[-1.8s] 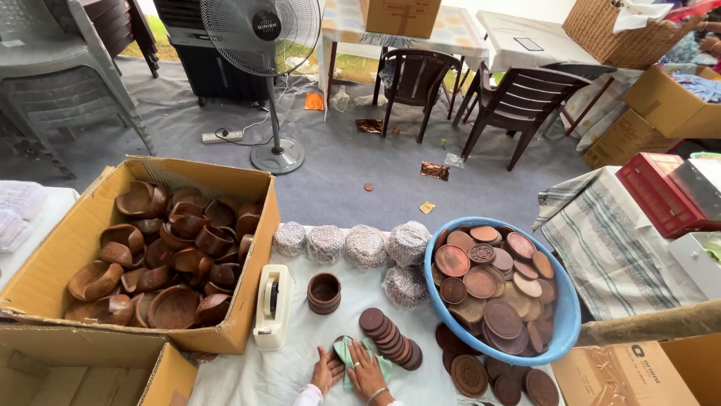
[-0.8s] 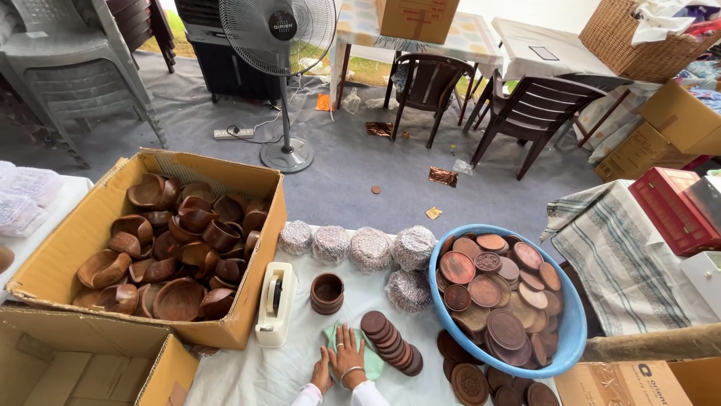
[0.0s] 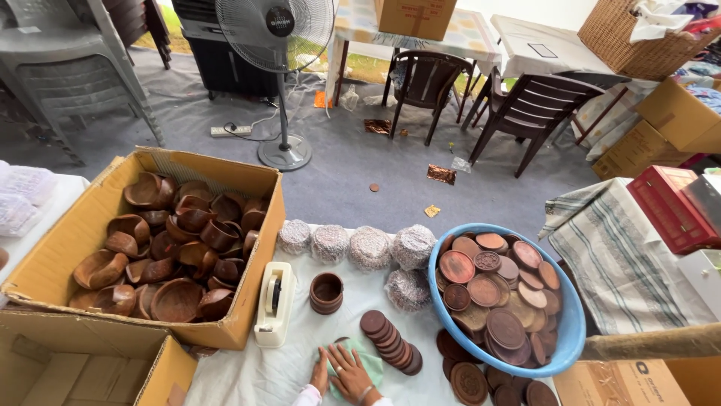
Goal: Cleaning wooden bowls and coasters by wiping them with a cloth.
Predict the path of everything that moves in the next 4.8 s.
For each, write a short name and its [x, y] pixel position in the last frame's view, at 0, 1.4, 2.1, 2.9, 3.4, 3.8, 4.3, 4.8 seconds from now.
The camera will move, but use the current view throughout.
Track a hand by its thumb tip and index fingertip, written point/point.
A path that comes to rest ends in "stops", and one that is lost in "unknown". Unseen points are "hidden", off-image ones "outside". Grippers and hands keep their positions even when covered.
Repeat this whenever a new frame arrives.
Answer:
green cloth: [358, 368] [348, 360] [342, 347] [347, 346] [352, 349] [398, 311] [346, 318] [360, 306]
dark round wooden coaster: [341, 352] [345, 357] [343, 358] [340, 360] [348, 342] [353, 330] [351, 315] [358, 317]
left hand: [319, 339]/[327, 342] [323, 344]/[347, 344] [320, 340]/[343, 343] [322, 340]/[343, 344] [340, 332]/[346, 335] [352, 318]/[362, 310] [315, 300]/[354, 297] [332, 298]/[365, 295]
right hand: [331, 378]/[326, 350] [346, 379]/[349, 348] [340, 353]/[339, 331] [340, 361]/[345, 331] [361, 352]/[356, 337] [398, 314]/[399, 297] [339, 336]/[337, 318] [361, 320]/[358, 299]

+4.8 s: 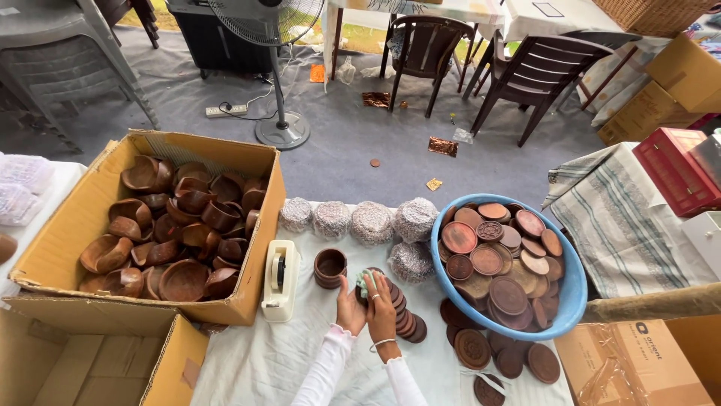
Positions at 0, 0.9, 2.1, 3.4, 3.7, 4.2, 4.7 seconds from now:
green cloth: [366, 283] [357, 286] [357, 287] [360, 280] [347, 294] [371, 279] [365, 281]
left hand: [338, 276]/[371, 272] [336, 285]/[363, 280] [326, 286]/[362, 282] [333, 283]/[362, 280] [329, 282]/[350, 288] [355, 294]/[362, 291] [353, 295]/[362, 292]
right hand: [368, 296]/[364, 276] [361, 297]/[357, 275] [355, 296]/[353, 281] [358, 285]/[357, 275] [344, 304]/[340, 293] [369, 284]/[370, 273] [368, 290]/[366, 277]

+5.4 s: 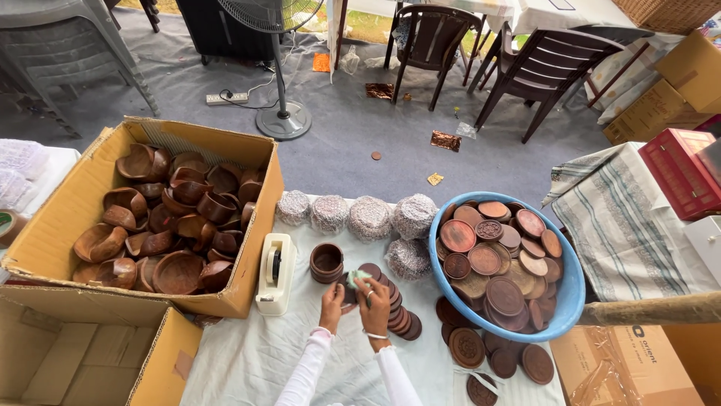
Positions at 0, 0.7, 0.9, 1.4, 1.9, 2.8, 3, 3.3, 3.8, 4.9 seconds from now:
green cloth: [358, 279] [347, 291] [352, 291] [362, 284] [354, 285] [366, 288] [351, 298] [367, 282] [355, 285] [366, 291]
dark round wooden coaster: [348, 290] [340, 286] [345, 289] [352, 296] [343, 289] [353, 292] [357, 294] [360, 297] [351, 299] [361, 309]
left hand: [340, 283]/[347, 279] [324, 284]/[338, 282] [331, 283]/[344, 284] [339, 286]/[353, 287] [319, 281]/[342, 271] [326, 282]/[352, 272] [334, 283]/[356, 274] [339, 290]/[359, 276] [339, 290]/[355, 279] [361, 310]/[361, 307]
right hand: [359, 291]/[357, 277] [349, 304]/[347, 290] [352, 302]/[350, 290] [360, 292]/[362, 279] [353, 299]/[352, 285] [365, 295]/[366, 285] [351, 304]/[351, 294] [368, 287]/[368, 276] [355, 292]/[354, 281] [361, 304]/[355, 292]

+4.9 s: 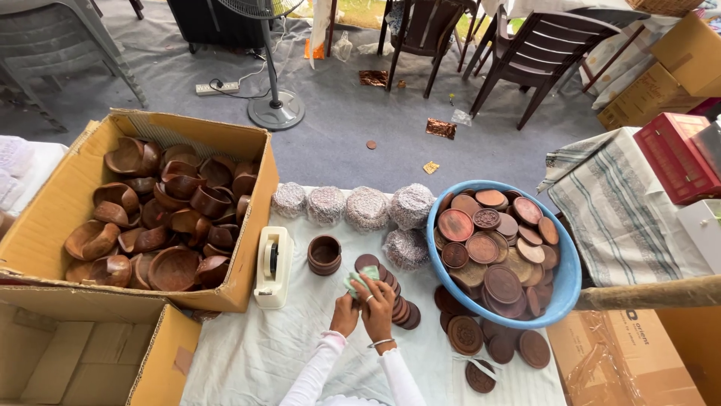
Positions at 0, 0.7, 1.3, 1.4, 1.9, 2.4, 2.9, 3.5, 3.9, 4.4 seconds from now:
green cloth: [363, 281] [358, 286] [355, 288] [355, 288] [373, 292] [366, 280] [362, 281] [365, 288] [369, 288] [362, 286]
right hand: [358, 294]/[352, 283] [361, 289]/[357, 280] [358, 291]/[353, 279] [359, 290]/[352, 279] [376, 289]/[373, 284] [370, 284]/[366, 274] [359, 289]/[352, 277] [368, 289]/[367, 277] [369, 288]/[365, 280] [367, 285]/[357, 279]

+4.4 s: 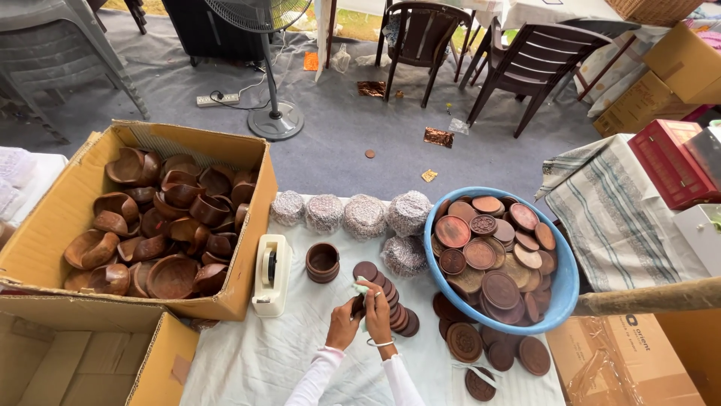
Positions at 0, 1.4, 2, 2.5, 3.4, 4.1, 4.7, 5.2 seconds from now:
green cloth: [362, 291] [368, 307] [360, 298] [367, 306] [356, 298] [356, 283] stops
dark round wooden coaster: [358, 306] [354, 307] [352, 283] [359, 318] [354, 315] [350, 304] [350, 305] [354, 313]
left hand: [363, 307]/[362, 301] [359, 306]/[356, 296] [355, 282]/[353, 274] [362, 305]/[365, 296] [356, 305]/[354, 295] [343, 289]/[358, 281] [346, 288]/[361, 284] [346, 293]/[364, 290]
right hand: [367, 290]/[357, 284] [368, 293]/[366, 283] [357, 296]/[374, 275] [367, 292]/[360, 284] [370, 301]/[362, 287] [357, 296]/[356, 279] [353, 300]/[355, 276] [361, 298]/[362, 280]

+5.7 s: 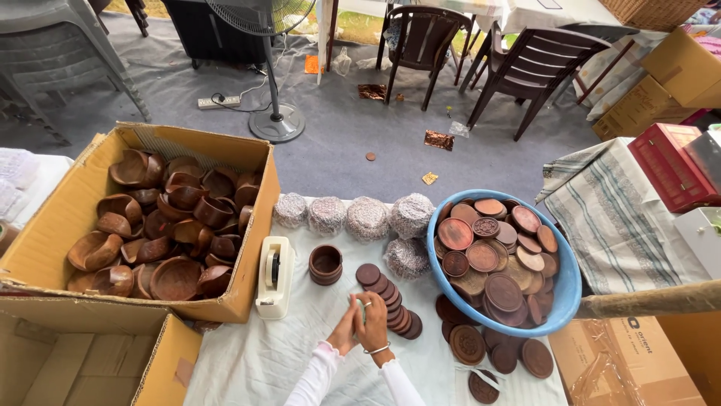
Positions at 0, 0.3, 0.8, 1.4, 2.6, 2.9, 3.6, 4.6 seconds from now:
green cloth: [363, 307] [361, 303] [351, 296] [349, 305] [348, 286] [364, 286] [365, 290] [352, 287]
dark round wooden coaster: [360, 327] [363, 332] hidden hidden [348, 314] [360, 301] [361, 302] hidden
left hand: [349, 297]/[365, 300] [369, 307]/[378, 316] [354, 298]/[365, 297] [334, 292]/[355, 287] [337, 295]/[351, 287] [348, 300]/[365, 291] [342, 299]/[364, 290] [337, 294]/[350, 292]
right hand: [355, 306]/[355, 292] [368, 294]/[369, 299] [348, 310]/[346, 287] [343, 312]/[345, 287] [347, 310]/[339, 287] [366, 293]/[364, 272] [371, 293]/[367, 280] [349, 308]/[350, 286]

